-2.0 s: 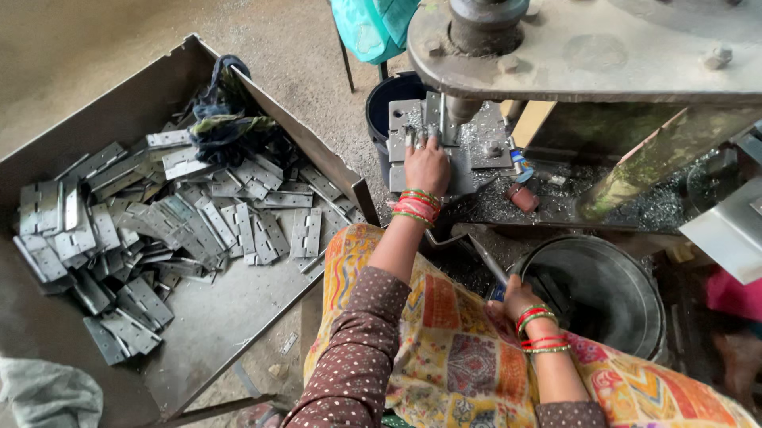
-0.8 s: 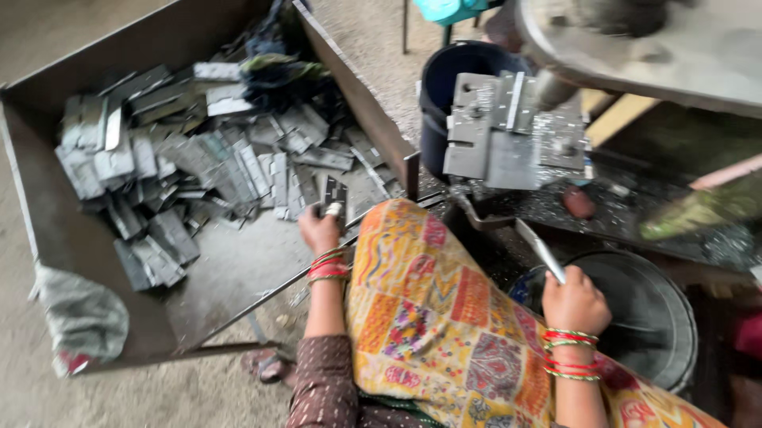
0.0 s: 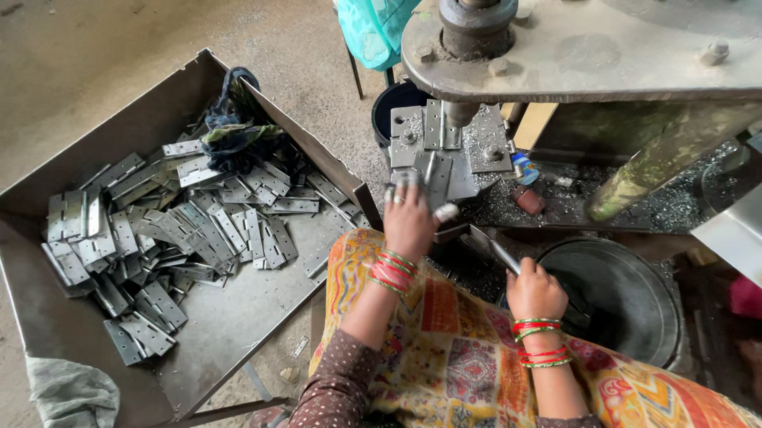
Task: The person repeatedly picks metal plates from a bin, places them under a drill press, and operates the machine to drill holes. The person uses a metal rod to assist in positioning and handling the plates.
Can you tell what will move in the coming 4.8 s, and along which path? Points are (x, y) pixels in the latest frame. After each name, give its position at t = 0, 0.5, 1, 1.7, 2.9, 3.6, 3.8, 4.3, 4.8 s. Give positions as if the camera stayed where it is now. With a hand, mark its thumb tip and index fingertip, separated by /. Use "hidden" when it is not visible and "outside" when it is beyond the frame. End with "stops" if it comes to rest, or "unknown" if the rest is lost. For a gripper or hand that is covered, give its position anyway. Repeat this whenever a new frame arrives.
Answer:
steel hinge plate: (431, 176) (447, 169) (447, 164) (446, 148) (442, 133) (443, 129) (443, 154) (440, 169) (431, 171)
left hand: (440, 212)/(419, 185) (453, 199)/(442, 185) (453, 199)/(442, 187) (447, 178)/(441, 174) (444, 175)/(441, 173) (437, 159)/(436, 163) (447, 193)/(441, 196) (446, 194)/(445, 186) (442, 200)/(415, 178)
right hand: (512, 272)/(526, 275) (511, 273)/(526, 275) (504, 294)/(520, 287) (503, 292)/(527, 277) (500, 298)/(520, 278) (505, 298)/(524, 283) (508, 275)/(524, 274) stops

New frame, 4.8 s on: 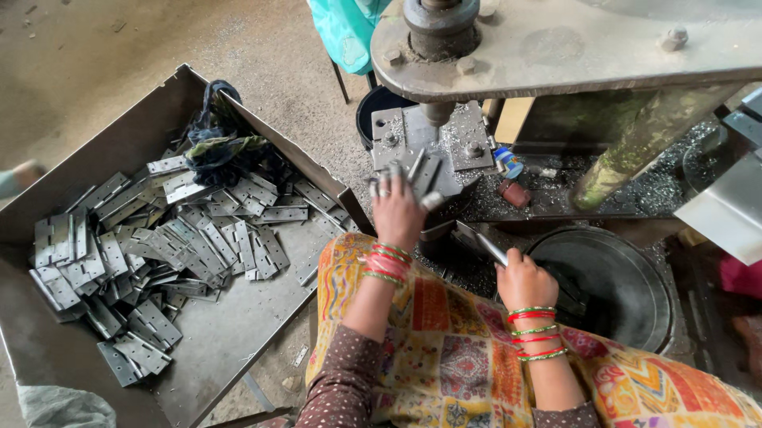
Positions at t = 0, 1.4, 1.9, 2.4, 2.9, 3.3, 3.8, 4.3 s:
metal drill press lever handle: (488, 246) (484, 257) (486, 260) (486, 258) (507, 241) (503, 245) (498, 246) (505, 242)
steel hinge plate: (419, 170) (424, 149) (430, 138) (427, 126) stops
left hand: (431, 198)/(403, 178) (431, 186)/(424, 184) (434, 172)/(430, 168) (424, 160)/(423, 159) (313, 219)/(313, 216) (291, 256)/(267, 257) (282, 242)/(273, 236) (278, 240)/(273, 238)
right hand: (499, 266)/(515, 266) (491, 296)/(511, 274) (493, 299)/(510, 274) (497, 293)/(516, 268) (520, 265)/(541, 269) (527, 275)/(541, 277) (523, 277)/(534, 277) (530, 273)/(538, 272)

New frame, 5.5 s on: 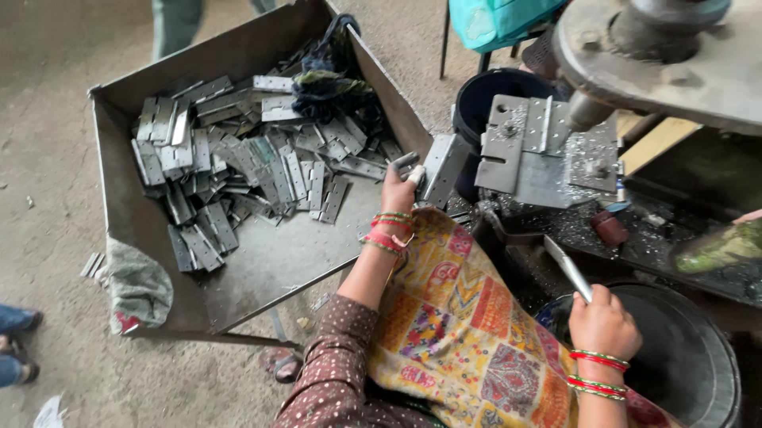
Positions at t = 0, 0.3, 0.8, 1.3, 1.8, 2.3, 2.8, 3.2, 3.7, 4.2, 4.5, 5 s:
metal drill press lever handle: (569, 269) (566, 275) (563, 272) (561, 273) (540, 280) (542, 271) (539, 281) (554, 271) (541, 278) (533, 283) (553, 276) (561, 271)
steel hinge plate: (443, 169) (485, 174) (533, 181) (545, 173) (537, 170) (541, 140) (542, 141) (542, 133) (543, 127) (538, 137) stops
left hand: (423, 166)/(414, 153) (459, 176)/(452, 160) (538, 208)/(516, 180) (544, 206)/(523, 199) (523, 205)/(516, 188) (522, 185)/(515, 181) (524, 179)/(521, 169) (520, 162)/(516, 166) (517, 159)/(516, 159) (516, 158)/(513, 160) (519, 164)/(515, 165) (516, 168)/(509, 159)
right hand: (579, 294)/(594, 298) (572, 295)/(588, 296) (569, 297)/(585, 302) (564, 301)/(583, 303) (548, 321)/(565, 306) (535, 321)/(562, 302) (534, 319)/(562, 299) (549, 305)/(575, 295) (536, 320)/(562, 302) (530, 325)/(559, 300) (551, 306)/(573, 300) (563, 290)/(578, 282)

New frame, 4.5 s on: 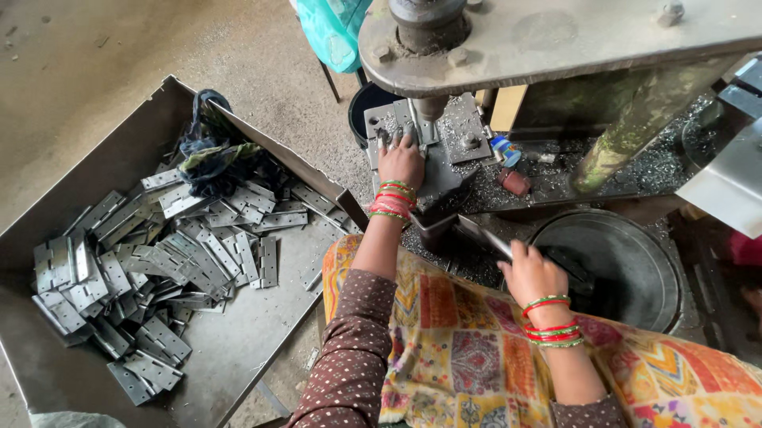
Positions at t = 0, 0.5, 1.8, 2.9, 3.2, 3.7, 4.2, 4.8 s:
steel hinge plate: (413, 122) (413, 123) (408, 180) (425, 157) (426, 159) (427, 155) (426, 138) (435, 125)
left hand: (417, 153)/(416, 155) (416, 157)/(408, 151) (404, 176)/(391, 166) (443, 184)/(425, 176) (436, 186)/(422, 178) (432, 187)/(423, 176) (432, 165)/(427, 160) (443, 161)/(440, 161)
right hand: (500, 267)/(516, 254) (498, 250)/(507, 237) (494, 246)/(501, 234) (503, 251)/(508, 233) (505, 279)/(527, 270) (507, 268)/(522, 266) (513, 262)/(528, 259) (527, 261)/(547, 266)

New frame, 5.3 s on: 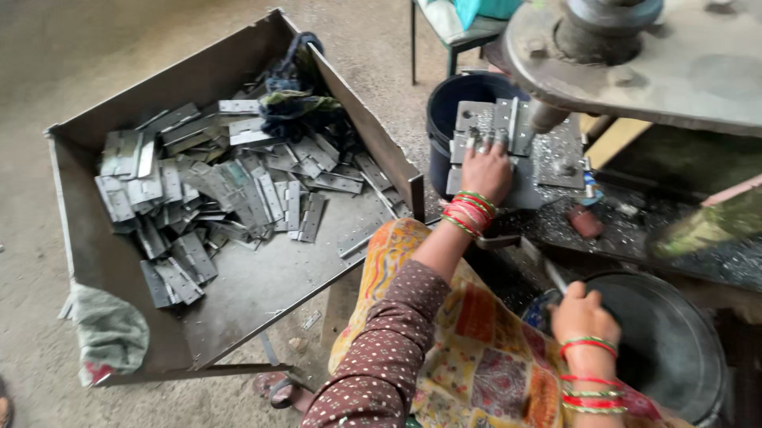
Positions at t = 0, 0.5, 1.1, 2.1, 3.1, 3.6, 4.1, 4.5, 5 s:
metal drill press lever handle: (548, 267) (552, 272) (539, 265) (538, 270) (537, 267) (537, 267) (533, 266) (524, 275) (541, 264)
steel hinge plate: (513, 125) (503, 128) (503, 128) (503, 128) (497, 117) hidden hidden hidden hidden
steel hinge plate: (293, 207) (293, 207) (288, 203) (475, 174) (499, 162) (500, 157) (498, 144) (499, 128) (516, 206)
left hand: (505, 167)/(501, 167) (410, 168)/(408, 156) (296, 208)/(288, 198) (491, 203)/(469, 174) (500, 188)/(489, 171) (494, 184)/(491, 174) (490, 171)/(486, 174) (490, 158)/(487, 163) (498, 221)/(502, 205)
right hand: (550, 304)/(574, 301) (559, 297)/(580, 304) (553, 287)/(569, 298) (548, 293)/(563, 297) (551, 305)/(562, 303) (549, 306)/(562, 301) (542, 306)/(559, 299) (530, 319)/(548, 308) (549, 288)/(563, 292)

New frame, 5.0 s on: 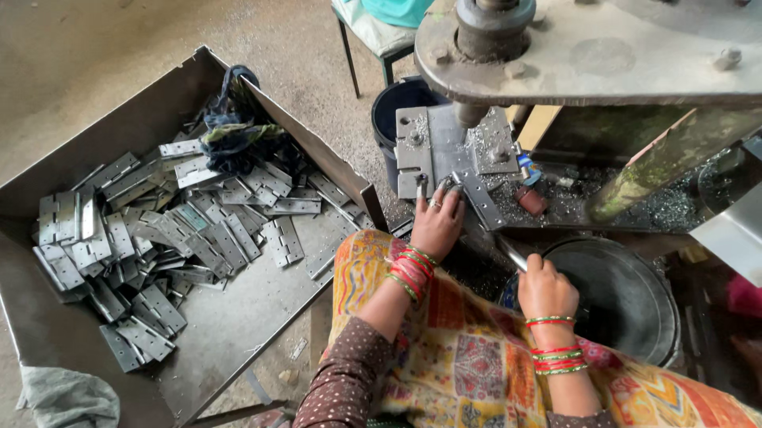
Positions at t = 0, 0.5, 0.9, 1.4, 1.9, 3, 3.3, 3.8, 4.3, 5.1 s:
metal drill press lever handle: (510, 251) (505, 252) (505, 251) (497, 261) (496, 261) (515, 259) (517, 253) (517, 254) (508, 259) (503, 258)
steel hinge plate: (473, 200) (434, 172) (457, 175) (454, 166) (447, 153) (447, 131) stops
steel hinge plate: (283, 241) (283, 241) (283, 241) (283, 241) (283, 241) (283, 241) (280, 241) (301, 277) (299, 286) (363, 171)
left hand: (460, 217)/(461, 201) (452, 199)/(451, 160) (471, 201)/(453, 183) (456, 201)/(448, 187) (452, 189)/(444, 181) (423, 185)/(417, 167) (302, 229)/(281, 217) (302, 268)/(283, 239) (295, 270)/(275, 260) (374, 223)/(377, 200)
right hand: (521, 272)/(534, 274) (526, 271)/(534, 272) (523, 276)/(534, 275) (505, 307)/(524, 287) (510, 304)/(525, 287) (532, 297)/(551, 294) (541, 278)/(555, 289) (536, 276)/(552, 286) (525, 282)/(538, 283) (520, 282)/(534, 281)

